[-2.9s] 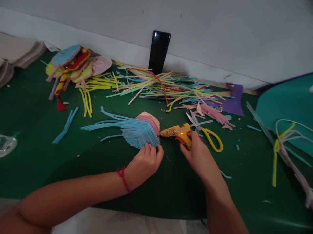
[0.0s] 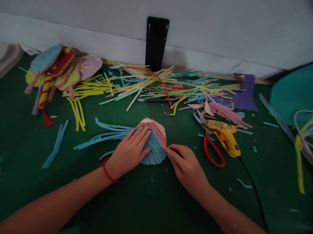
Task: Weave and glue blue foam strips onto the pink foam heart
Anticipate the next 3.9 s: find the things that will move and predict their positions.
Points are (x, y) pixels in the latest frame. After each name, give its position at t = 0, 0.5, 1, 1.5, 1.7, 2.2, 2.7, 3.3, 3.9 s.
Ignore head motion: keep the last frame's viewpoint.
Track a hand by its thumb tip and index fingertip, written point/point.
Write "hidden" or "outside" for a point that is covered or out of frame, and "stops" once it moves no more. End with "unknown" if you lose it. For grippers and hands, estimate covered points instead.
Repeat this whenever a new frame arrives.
left hand: (151, 148)/(151, 131) (152, 151)/(154, 136) (153, 156)/(157, 138) (155, 169)/(160, 144) (156, 169)/(159, 142) (155, 165)/(159, 141) (157, 172)/(163, 150) (157, 174)/(164, 151) (157, 180)/(163, 156)
right hand: (172, 156)/(161, 147) (173, 155)/(161, 147) (176, 153)/(166, 145) (177, 151)/(169, 144) (178, 152)/(169, 144) (177, 152)/(169, 145) (180, 151)/(170, 144) (178, 150)/(169, 144) (178, 148)/(173, 146)

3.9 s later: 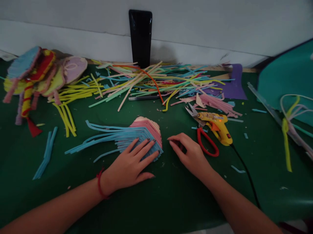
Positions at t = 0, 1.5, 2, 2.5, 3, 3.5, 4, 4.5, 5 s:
pink heart with woven blue strips: (144, 140) (144, 140) (144, 140) (144, 140) (144, 140) (144, 140) (141, 142) (138, 145) (142, 146)
left hand: (154, 177)/(159, 153) (154, 177)/(161, 157) (154, 182)/(161, 156) (155, 179)/(161, 155) (156, 178)/(161, 154) (155, 186)/(165, 163) (155, 190)/(165, 171) (157, 206)/(172, 203) (147, 171)/(155, 157)
right hand: (172, 143)/(167, 142) (162, 151)/(165, 152) (161, 150)/(164, 151) (161, 149)/(164, 150) (165, 145)/(166, 146) (162, 127)/(162, 119) (131, 136)/(143, 128) (150, 152)/(158, 148) (164, 149)/(171, 158)

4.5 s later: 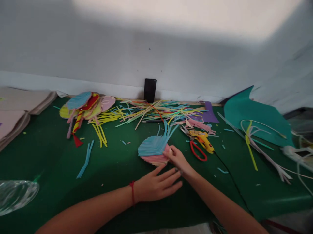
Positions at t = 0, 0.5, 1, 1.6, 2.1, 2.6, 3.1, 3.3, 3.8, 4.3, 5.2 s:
long blue strip: hidden hidden hidden hidden hidden hidden (150, 77) (166, 67) (189, 34) (181, 109) (213, 131)
left hand: (171, 189)/(181, 184) (161, 168)/(165, 159) (161, 167)/(166, 159) (168, 173)/(168, 157) (167, 174)/(166, 157) (168, 173)/(168, 161) (168, 171)/(168, 160) (167, 171)/(168, 161) (166, 169)/(168, 161) (166, 170)/(169, 163) (145, 146)/(143, 143)
right hand: (164, 150)/(167, 152) (171, 151)/(176, 158) (171, 147)/(170, 147) (167, 151)/(163, 142) (166, 142)/(161, 139) (136, 110)/(137, 108) (149, 85)/(150, 86) (164, 71)/(164, 70) (173, 45)/(173, 46) (173, 111)/(171, 111) (203, 138)/(207, 141)

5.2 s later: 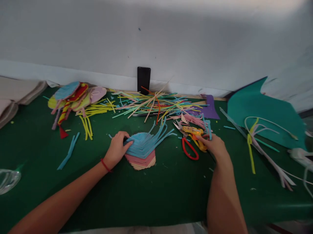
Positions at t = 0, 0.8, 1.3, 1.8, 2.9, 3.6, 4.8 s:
pink heart with woven blue strips: (141, 150) (141, 147) (143, 143) stops
long blue strip: (209, 129) (214, 132) (186, 129) (177, 145) (167, 140) (165, 138) (162, 137)
left hand: (131, 141)/(130, 138) (130, 134)/(130, 130) (125, 143)/(128, 138) (123, 142)/(127, 140) (137, 153)/(137, 139) (137, 153)/(138, 140) (142, 144)/(142, 133)
right hand: (196, 135)/(202, 138) (206, 130)/(213, 129) (181, 135)/(178, 133) (159, 145)/(158, 147) (161, 143)/(156, 135) (160, 143)/(156, 133) (155, 140)/(151, 138)

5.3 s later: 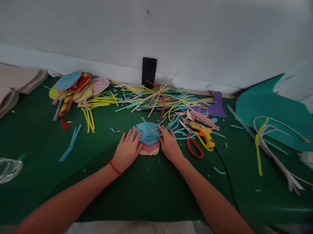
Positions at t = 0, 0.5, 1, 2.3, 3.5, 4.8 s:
long blue strip: (167, 135) (163, 148) (161, 146) (164, 150) (165, 150) (170, 151)
left hand: (142, 142)/(142, 132) (142, 144)/(145, 144) (123, 130)/(130, 130) (149, 162)/(144, 142) (148, 162)/(144, 142) (147, 162)/(147, 144)
right hand: (160, 137)/(155, 136) (158, 147)/(154, 147) (159, 146)/(155, 146) (155, 147)/(150, 147) stops

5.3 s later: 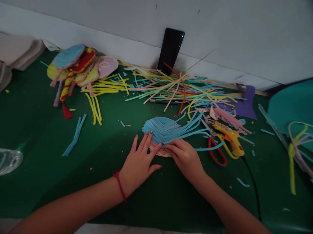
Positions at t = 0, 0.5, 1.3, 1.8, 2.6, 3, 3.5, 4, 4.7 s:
yellow hot glue gun: (231, 136) (231, 136) (231, 136) (234, 138) (232, 137) (231, 135) (208, 130) (201, 140) (191, 142)
long blue strip: (183, 146) (179, 137) (180, 137) (179, 141) (179, 141) (179, 141) (179, 141) (179, 141) hidden
left hand: (162, 165)/(162, 144) (161, 165)/(162, 144) (161, 166)/(165, 147) (158, 163)/(164, 147) (161, 167)/(164, 147) (161, 167)/(164, 147) (162, 161)/(165, 146) (162, 145)/(162, 146) (157, 153)/(162, 149)
right hand: (169, 149)/(165, 149) (168, 147)/(166, 149) (182, 142)/(176, 142) (233, 131)/(237, 131) (239, 138)/(248, 137) (227, 136)/(236, 145) (213, 139)/(214, 136) (192, 153)/(205, 143) (189, 154)/(196, 146)

